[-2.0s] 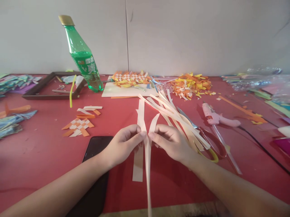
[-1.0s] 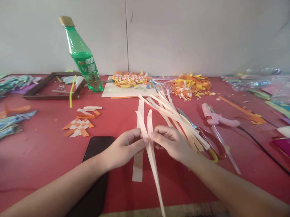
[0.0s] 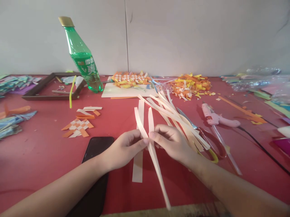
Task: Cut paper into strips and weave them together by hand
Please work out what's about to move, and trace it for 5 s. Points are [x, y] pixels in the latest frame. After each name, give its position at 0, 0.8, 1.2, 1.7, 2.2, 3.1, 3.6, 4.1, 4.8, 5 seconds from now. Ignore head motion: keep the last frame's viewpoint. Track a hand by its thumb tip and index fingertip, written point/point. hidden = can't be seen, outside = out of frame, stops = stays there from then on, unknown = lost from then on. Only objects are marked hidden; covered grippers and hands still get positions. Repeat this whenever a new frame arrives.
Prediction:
cream paper strip, split lengthwise: [152, 148] [149, 145] [149, 144] [150, 140] [149, 136] [145, 129] [145, 128] [146, 127] [144, 125] [144, 125]
left hand: [152, 138]/[149, 146] [150, 138]/[148, 146] [148, 136]/[145, 145] [150, 139]/[149, 146] [152, 141]/[151, 149] [154, 142]/[150, 146] [151, 139]/[150, 143] [151, 138]/[150, 145] [148, 135]/[149, 142] [147, 133]/[146, 142]
right hand: [149, 133]/[156, 143] [148, 135]/[153, 144] [147, 135]/[154, 144] [148, 138]/[157, 149] [149, 136]/[156, 144] [148, 141]/[163, 150] [149, 138]/[160, 151] [148, 137]/[158, 148] [151, 132]/[157, 142] [151, 131]/[156, 143]

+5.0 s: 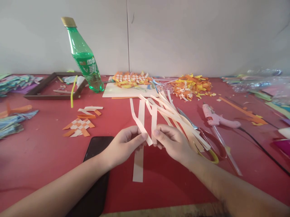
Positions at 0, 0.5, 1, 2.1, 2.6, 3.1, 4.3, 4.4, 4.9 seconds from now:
cream paper strip, split lengthwise: [145, 125] [147, 124] [148, 122] [166, 126] [177, 111] [178, 119] hidden hidden hidden
wide cream paper strip: [139, 151] [139, 151] [139, 151] [139, 151] [139, 151] [137, 149] [174, 136] [173, 135] [186, 128]
left hand: [148, 133]/[147, 142] [153, 136]/[151, 146] [153, 143]/[149, 150] [154, 154]/[148, 165] [146, 143]/[145, 128] [131, 135]/[137, 122] [142, 133]/[142, 134] [141, 132]/[141, 132] [140, 133]/[141, 131]
right hand: [151, 131]/[156, 143] [150, 134]/[149, 143] [147, 139]/[156, 147] [173, 93]/[172, 94] [175, 105]/[170, 98] [142, 144]/[139, 129] [180, 125]/[176, 120] [185, 120]/[185, 116] [148, 141]/[148, 132]

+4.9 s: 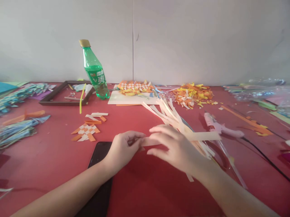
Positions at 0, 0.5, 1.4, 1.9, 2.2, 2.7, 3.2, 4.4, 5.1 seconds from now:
wide cream paper strip: [186, 137] [185, 142] [173, 132] [169, 135] [168, 136] [168, 135] [167, 135] [171, 133] [170, 135]
right hand: [151, 148]/[150, 139] [150, 148]/[144, 146] [154, 151]/[153, 152] [149, 140]/[146, 139] [151, 137]/[149, 141] [152, 137]/[150, 139] [152, 136]/[151, 141] [153, 135]/[152, 140] [151, 138]/[150, 143]

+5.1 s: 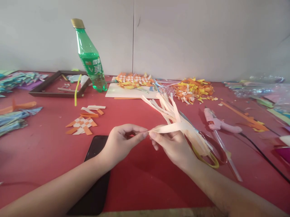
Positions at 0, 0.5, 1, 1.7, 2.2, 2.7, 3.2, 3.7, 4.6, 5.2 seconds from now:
wide cream paper strip: [177, 127] [180, 124] [179, 122] [175, 121] [180, 120] [175, 121] [174, 113] [179, 112] [166, 117] [161, 120]
left hand: [147, 134]/[147, 134] [147, 132]/[145, 132] [146, 131]/[145, 133] [148, 137]/[143, 145] [142, 128]/[140, 124] [149, 135]/[149, 140] [148, 137]/[144, 143] [149, 138]/[146, 144] [151, 139]/[146, 148] [151, 141]/[149, 147]
right hand: [151, 132]/[149, 137] [153, 130]/[150, 133] [153, 130]/[152, 136] [151, 133]/[151, 137] [159, 126]/[161, 134] [153, 134]/[152, 137] [155, 130]/[158, 135] [151, 134]/[151, 138] [152, 134]/[153, 138] [151, 137]/[155, 142]

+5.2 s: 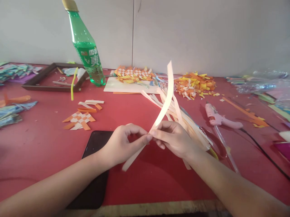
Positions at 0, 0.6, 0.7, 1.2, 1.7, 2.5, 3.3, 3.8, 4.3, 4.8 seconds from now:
wide cream paper strip: [162, 115] [155, 121] [152, 127] [153, 127] [153, 127] [150, 132] [145, 143] [143, 149] [140, 154] [138, 156]
left hand: [151, 136]/[149, 142] [151, 136]/[146, 146] [152, 138]/[146, 148] [151, 136]/[147, 147] [151, 137]/[144, 147] [151, 138]/[144, 148] [150, 137]/[147, 149] [150, 140]/[149, 150] [148, 135]/[145, 147] [150, 136]/[144, 148]
right hand: [151, 132]/[155, 137] [151, 132]/[152, 137] [152, 130]/[154, 136] [151, 133]/[152, 138] [151, 132]/[152, 137] [150, 134]/[154, 139] [151, 130]/[153, 135] [156, 121]/[160, 128] [151, 129]/[154, 135] [152, 128]/[153, 134]

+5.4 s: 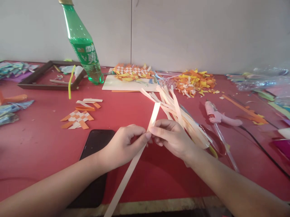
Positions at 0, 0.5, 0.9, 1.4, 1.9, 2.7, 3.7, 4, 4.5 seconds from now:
wide cream paper strip: [136, 158] [139, 161] [135, 163] [130, 164] [133, 165] [128, 164] [148, 142] [189, 160] [175, 161]
left hand: [150, 133]/[147, 145] [151, 137]/[149, 150] [152, 136]/[146, 147] [149, 136]/[145, 148] [151, 137]/[147, 147] [149, 135]/[147, 149] [153, 132]/[152, 133] [155, 138]/[153, 134] [145, 121]/[141, 123]
right hand: [150, 128]/[153, 134] [151, 127]/[158, 134] [151, 128]/[158, 134] [152, 125]/[157, 133] [149, 130]/[157, 138] [151, 126]/[158, 134] [175, 107]/[179, 111] [168, 110]/[170, 110] [151, 130]/[151, 128]

